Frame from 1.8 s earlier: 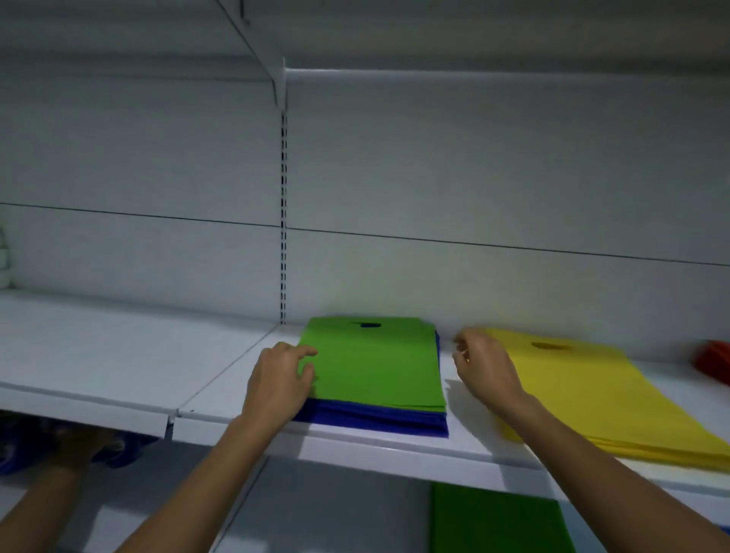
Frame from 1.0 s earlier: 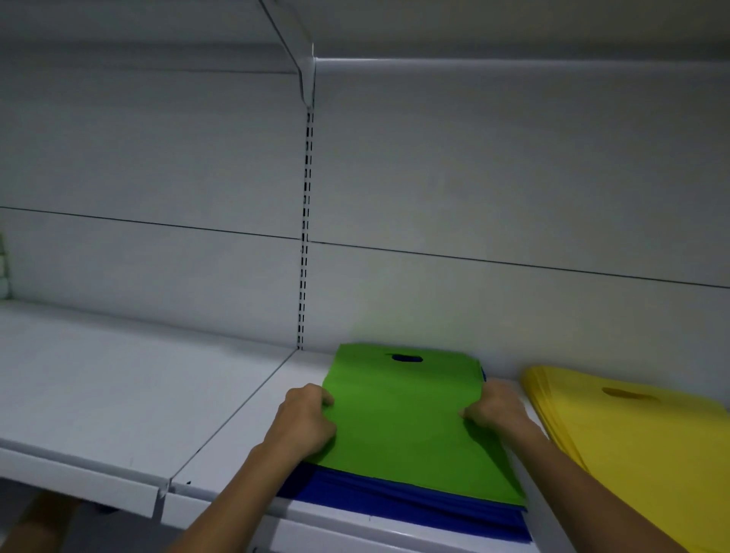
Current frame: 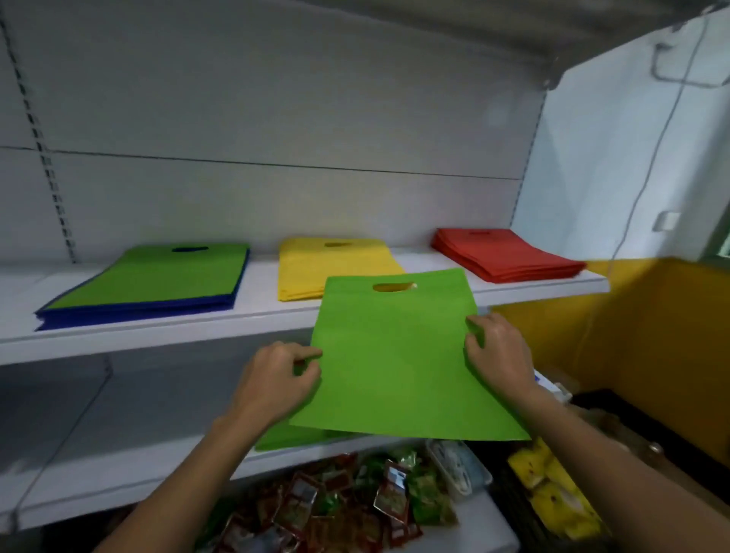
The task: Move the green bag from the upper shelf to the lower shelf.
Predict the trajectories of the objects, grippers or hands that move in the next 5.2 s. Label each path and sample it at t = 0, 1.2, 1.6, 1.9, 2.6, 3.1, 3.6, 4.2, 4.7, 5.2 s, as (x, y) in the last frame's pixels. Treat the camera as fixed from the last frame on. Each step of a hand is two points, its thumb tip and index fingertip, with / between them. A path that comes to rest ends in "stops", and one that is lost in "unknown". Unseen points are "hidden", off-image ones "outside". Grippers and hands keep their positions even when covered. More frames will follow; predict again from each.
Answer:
green tote bag: (396, 353) (319, 397) (317, 396) (317, 396) (317, 396) (317, 396) (317, 396) (317, 396) (317, 396) hidden
green tote bag: (169, 274) (169, 274) (169, 274) (169, 274) (169, 274) (190, 289) (195, 284) (354, 321) (442, 450) (330, 408)
left hand: (319, 361)/(323, 353) (282, 413)/(279, 397) (295, 394)/(296, 377) (305, 369)/(309, 350) (109, 267)/(114, 257) (113, 293)/(107, 275) (89, 274)/(106, 262) (275, 311)/(275, 294) (376, 456)/(379, 431) (291, 419)/(281, 398)
right hand: (473, 334)/(471, 316) (356, 386)/(359, 375) (376, 366)/(378, 349) (417, 323)/(416, 304) (268, 249)/(268, 244) (229, 268)/(235, 267) (248, 248)/(246, 243) (421, 293)/(417, 278) (517, 420)/(510, 402) (369, 389)/(372, 373)

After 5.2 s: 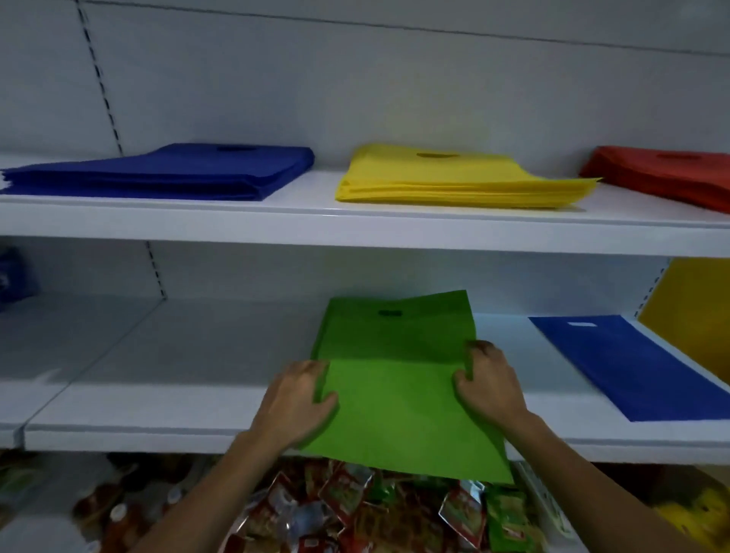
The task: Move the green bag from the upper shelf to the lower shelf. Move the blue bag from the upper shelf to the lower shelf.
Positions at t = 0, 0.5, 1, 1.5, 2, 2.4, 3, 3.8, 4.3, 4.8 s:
green tote bag: (396, 382) (384, 369) (375, 359) stops
blue tote bag: (188, 164) (188, 164) (188, 164) (188, 164) (178, 156) (174, 159) (193, 132) outside outside outside
left hand: (338, 388)/(329, 355) (335, 366)/(336, 340) (300, 248)/(326, 208) (60, 102)/(83, 90) (92, 157)/(91, 148) (83, 156)/(78, 150) (100, 114)/(126, 103) outside outside (678, 365)/(657, 340)
right hand: (459, 368)/(465, 345) (441, 350)/(447, 332) (614, 156)/(612, 128) (343, 57)/(352, 44) (272, 156)/(278, 155) (276, 166)/(278, 160) (307, 112)/(307, 83) unknown

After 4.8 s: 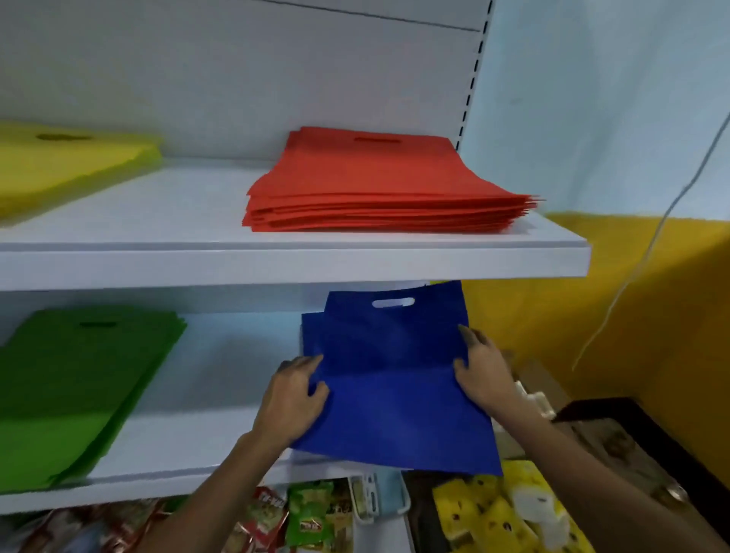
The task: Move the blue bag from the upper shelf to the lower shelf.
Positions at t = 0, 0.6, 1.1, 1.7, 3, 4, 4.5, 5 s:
blue tote bag: (394, 376) (364, 374) (283, 355) stops
left hand: (323, 381)/(324, 351) (318, 378)/(310, 356) (142, 392)/(154, 346) unknown
right hand: (458, 354)/(459, 319) (415, 351)/(416, 332) (294, 322)/(273, 288) unknown

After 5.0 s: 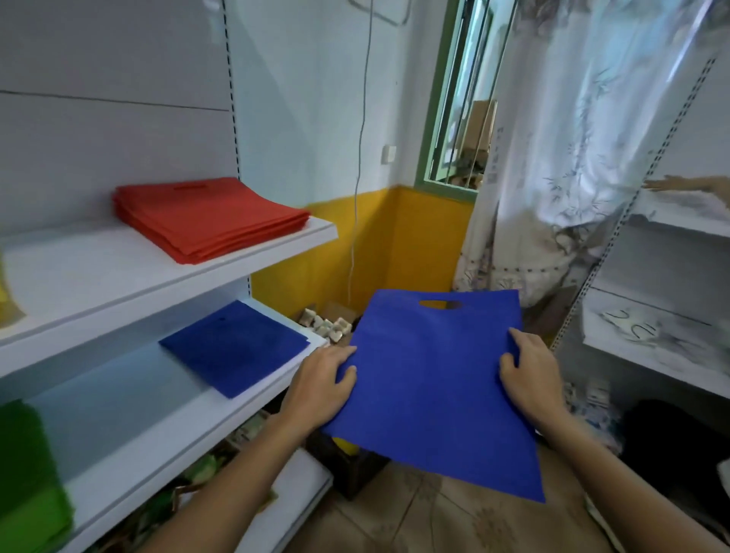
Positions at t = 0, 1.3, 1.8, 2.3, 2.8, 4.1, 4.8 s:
blue tote bag: (433, 382) (248, 346) (232, 347) stops
left hand: (355, 360)/(355, 336) (226, 354)/(215, 341) (198, 368)/(178, 343) unknown
right hand: (507, 350)/(512, 327) (279, 314)/(270, 303) (264, 263)/(251, 252) outside unknown

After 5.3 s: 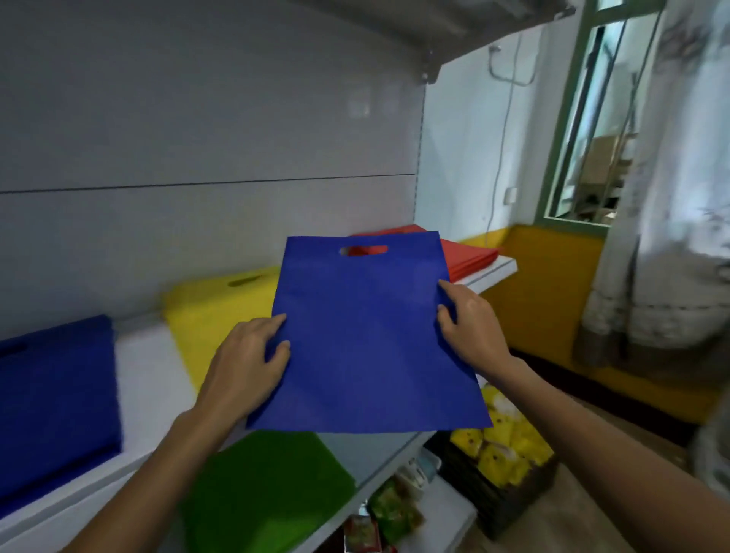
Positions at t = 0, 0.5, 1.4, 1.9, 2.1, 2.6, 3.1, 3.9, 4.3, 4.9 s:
blue tote bag: (363, 336) (638, 373) (444, 358) (436, 363) (428, 358) stops
blue tote bag: (51, 405) (51, 405) (51, 405) (51, 405) (51, 405) (51, 405) (51, 405) outside outside (61, 385)
left hand: (286, 337)/(282, 305) (564, 362)/(553, 341) (429, 363)/(412, 362) (417, 373)/(406, 365) (442, 362)/(432, 352) (409, 371)/(400, 356) (60, 524)/(70, 471) outside outside outside
right hand: (440, 301)/(442, 274) (713, 351)/(707, 326) (462, 337)/(451, 328) (452, 338)/(443, 328) (464, 324)/(453, 313) (436, 309)/(420, 301) (237, 329)/(216, 309) (98, 340)/(113, 334) (94, 352)/(110, 350) (167, 306)/(157, 283)

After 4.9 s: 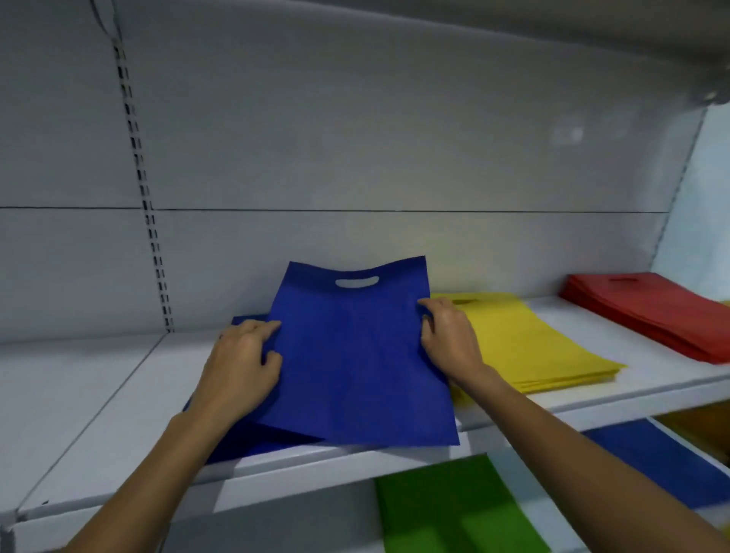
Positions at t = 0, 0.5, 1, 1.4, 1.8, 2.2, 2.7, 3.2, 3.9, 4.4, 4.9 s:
blue tote bag: (354, 356) (667, 428) outside outside (626, 464) (619, 459) (607, 462) stops
blue tote bag: (251, 436) (251, 436) (251, 436) (251, 436) (251, 436) (251, 436) (251, 436) (251, 436) (251, 436) (251, 436) (294, 368)
left hand: (270, 347)/(275, 315) (593, 408)/(584, 372) outside outside/(729, 489) (653, 478)/(621, 469) (644, 470)/(625, 449) outside (701, 527)/(668, 474) (292, 438)/(299, 396) (233, 371)/(239, 346) (228, 378)/(224, 359)
right hand: (429, 314)/(421, 293) outside outside outside (696, 443)/(679, 412) (696, 449)/(680, 427) outside (697, 361)/(666, 320) (400, 314)/(391, 283) (374, 297)/(371, 274) (355, 345)/(371, 346)

